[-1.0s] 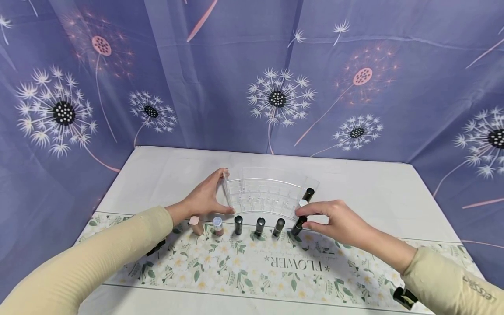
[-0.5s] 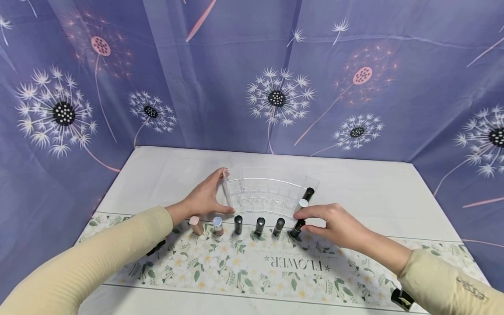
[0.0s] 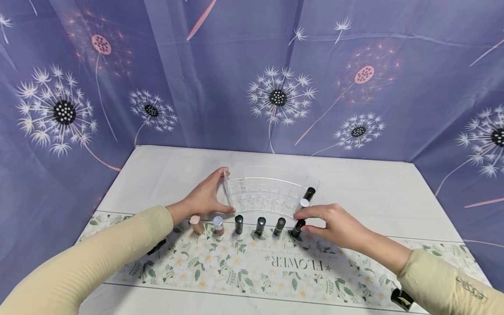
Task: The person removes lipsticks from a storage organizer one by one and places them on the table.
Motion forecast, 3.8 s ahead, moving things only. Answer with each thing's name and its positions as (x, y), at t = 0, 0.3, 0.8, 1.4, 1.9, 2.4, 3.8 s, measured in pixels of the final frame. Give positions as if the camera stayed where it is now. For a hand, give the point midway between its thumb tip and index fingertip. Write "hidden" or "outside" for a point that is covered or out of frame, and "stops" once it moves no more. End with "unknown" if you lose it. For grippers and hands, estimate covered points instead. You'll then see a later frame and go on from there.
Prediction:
right hand: (301, 224) (301, 225) (305, 219) (310, 199) (313, 190) stops

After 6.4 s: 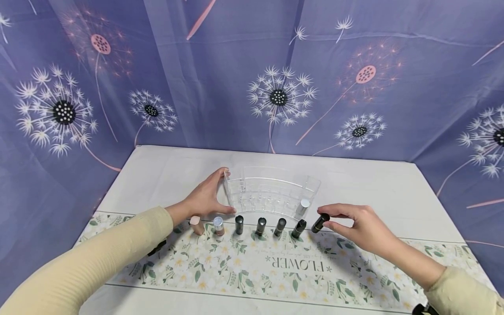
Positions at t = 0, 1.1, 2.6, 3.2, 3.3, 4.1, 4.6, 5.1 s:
right hand: (325, 218) (323, 228) (317, 199) (311, 197) (312, 198) (307, 201) stops

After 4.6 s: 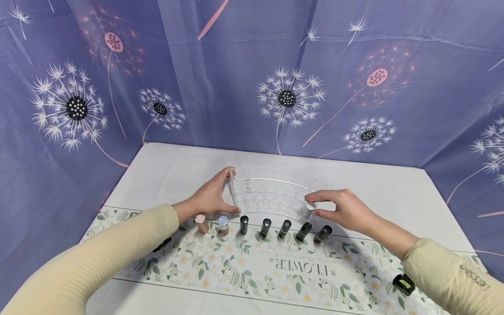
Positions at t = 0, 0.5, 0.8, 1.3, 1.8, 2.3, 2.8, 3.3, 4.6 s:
silver lipstick tube: (308, 210) (307, 211) (307, 210) (308, 207) (314, 202) (323, 202) (332, 206) (341, 211) hidden
right hand: (312, 206) (311, 206) (312, 205) (316, 200) (322, 196) (331, 195) (343, 199) (350, 205) unknown

